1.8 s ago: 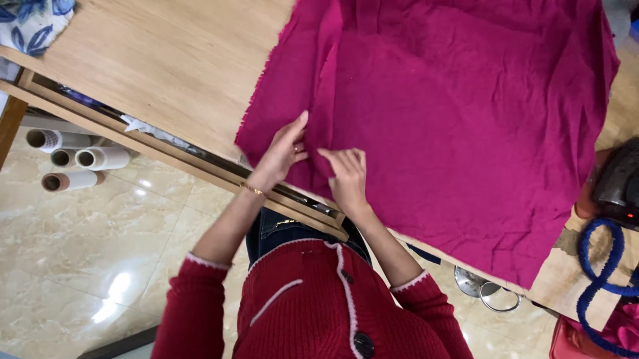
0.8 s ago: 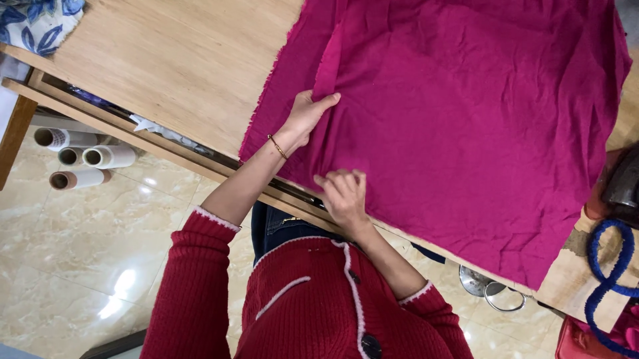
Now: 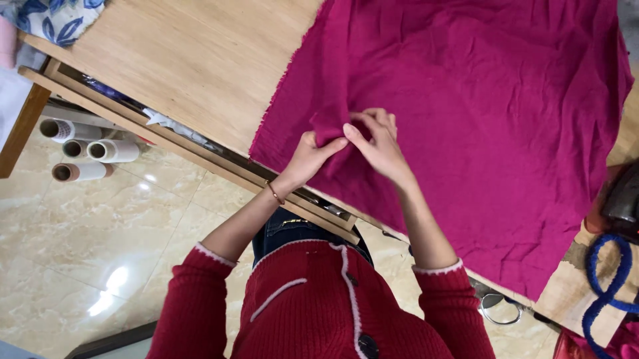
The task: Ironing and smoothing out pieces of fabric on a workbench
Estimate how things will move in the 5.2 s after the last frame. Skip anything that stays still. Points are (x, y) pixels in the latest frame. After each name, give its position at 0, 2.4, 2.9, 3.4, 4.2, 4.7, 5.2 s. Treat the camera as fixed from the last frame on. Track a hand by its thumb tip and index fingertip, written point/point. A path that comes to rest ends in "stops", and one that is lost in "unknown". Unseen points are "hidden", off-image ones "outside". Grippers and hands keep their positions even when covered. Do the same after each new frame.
large magenta fabric: (449, 130) (431, 61) (452, 106) (466, 115) (410, 160) (519, 61) (482, 56)
left hand: (349, 142)/(348, 138) (282, 141)/(268, 135) (278, 142)/(263, 137) (266, 130)/(260, 130) (154, 160)/(157, 133) unknown

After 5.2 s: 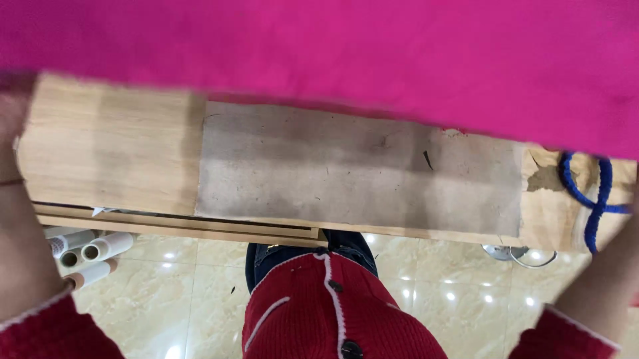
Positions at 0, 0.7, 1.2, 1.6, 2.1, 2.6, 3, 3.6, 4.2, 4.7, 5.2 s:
large magenta fabric: (339, 55) (320, 124) (324, 124) (335, 110) (343, 106) (325, 96) (327, 83) stops
left hand: outside/(5, 17) (127, 166)/(130, 174) (143, 192)/(132, 198) (217, 82)/(215, 76) (188, 19)/(185, 17) (186, 12)/(163, 3) (342, 158)/(342, 129) (413, 183)/(408, 154) (383, 184)/(369, 165) (92, 197)/(56, 195) outside
right hand: outside (501, 205)/(511, 206) (495, 226)/(506, 224) (457, 174)/(467, 164) (458, 166)/(468, 153) (453, 163)/(468, 151) (400, 123)/(408, 103) (448, 166)/(453, 143) (438, 192)/(444, 167) (381, 200)/(382, 180) (336, 220)/(336, 198)

